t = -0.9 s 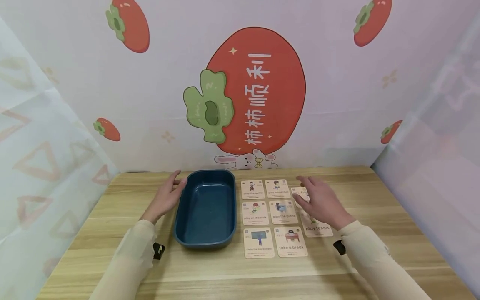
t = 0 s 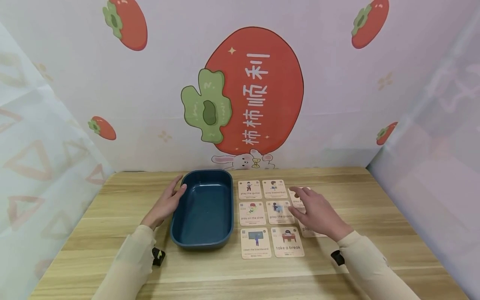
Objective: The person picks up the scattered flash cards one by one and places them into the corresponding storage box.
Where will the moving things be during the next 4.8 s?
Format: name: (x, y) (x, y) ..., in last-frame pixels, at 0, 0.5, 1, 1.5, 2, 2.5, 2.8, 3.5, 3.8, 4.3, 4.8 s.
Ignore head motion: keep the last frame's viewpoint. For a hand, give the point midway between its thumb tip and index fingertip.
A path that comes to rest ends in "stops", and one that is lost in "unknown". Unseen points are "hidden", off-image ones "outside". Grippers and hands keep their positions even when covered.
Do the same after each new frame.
right hand: (291, 200) (297, 201) (306, 207) (312, 214) (312, 215) (316, 219) (316, 223) stops

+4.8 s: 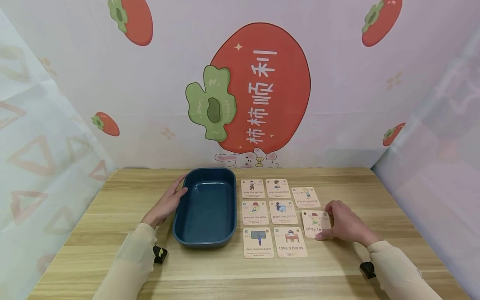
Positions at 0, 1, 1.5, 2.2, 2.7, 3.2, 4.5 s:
"play tennis" flash card: (317, 224) (318, 223) (317, 221) (318, 217) (318, 214) (318, 213) (293, 196)
right hand: (322, 226) (325, 222) (329, 217) (329, 212) (329, 212) (328, 210) (302, 196)

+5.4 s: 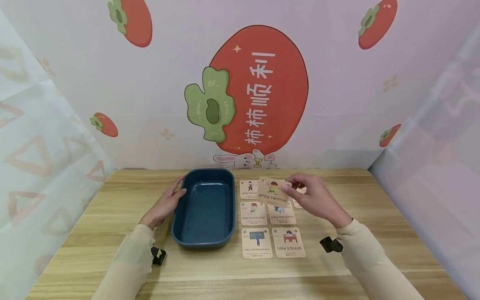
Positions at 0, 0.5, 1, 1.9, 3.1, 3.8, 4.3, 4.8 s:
"play tennis" flash card: (274, 191) (263, 191) (253, 190) (238, 194) (217, 203) (215, 211) (216, 216) (216, 222)
right hand: (282, 191) (272, 190) (261, 190) (247, 191) (224, 200) (220, 208) (219, 214) (218, 218)

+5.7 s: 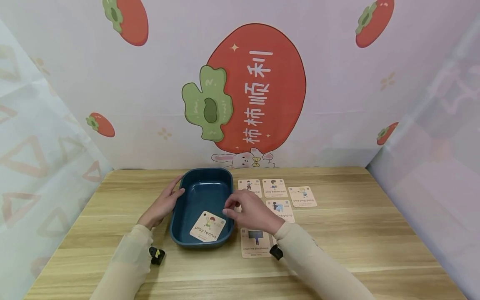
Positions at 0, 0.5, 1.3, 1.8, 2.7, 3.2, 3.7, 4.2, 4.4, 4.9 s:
right hand: (224, 214) (235, 213) (252, 209) (263, 208) (283, 204) (289, 202) (294, 200) (298, 197) (300, 196) (304, 193)

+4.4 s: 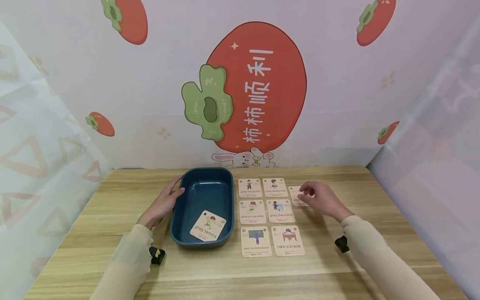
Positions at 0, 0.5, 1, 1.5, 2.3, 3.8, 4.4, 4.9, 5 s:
right hand: (300, 195) (304, 193) (305, 195) (305, 197) (306, 197) (321, 196) stops

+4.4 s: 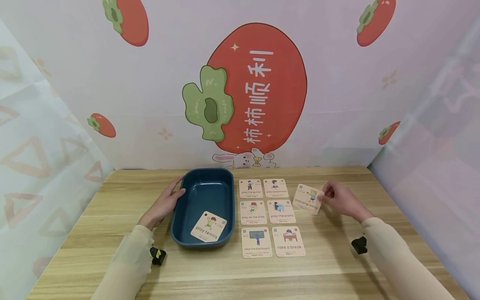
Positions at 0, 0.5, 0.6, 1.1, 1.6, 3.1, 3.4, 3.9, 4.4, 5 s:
"play ping-pong" flash card: (308, 199) (307, 198) (307, 197) (306, 190) (300, 186) (275, 184) (271, 185) (259, 191) (249, 193) (241, 196)
right hand: (323, 197) (321, 199) (320, 199) (319, 192) (313, 188) (288, 186) (283, 188) (270, 192) (262, 194) (251, 196)

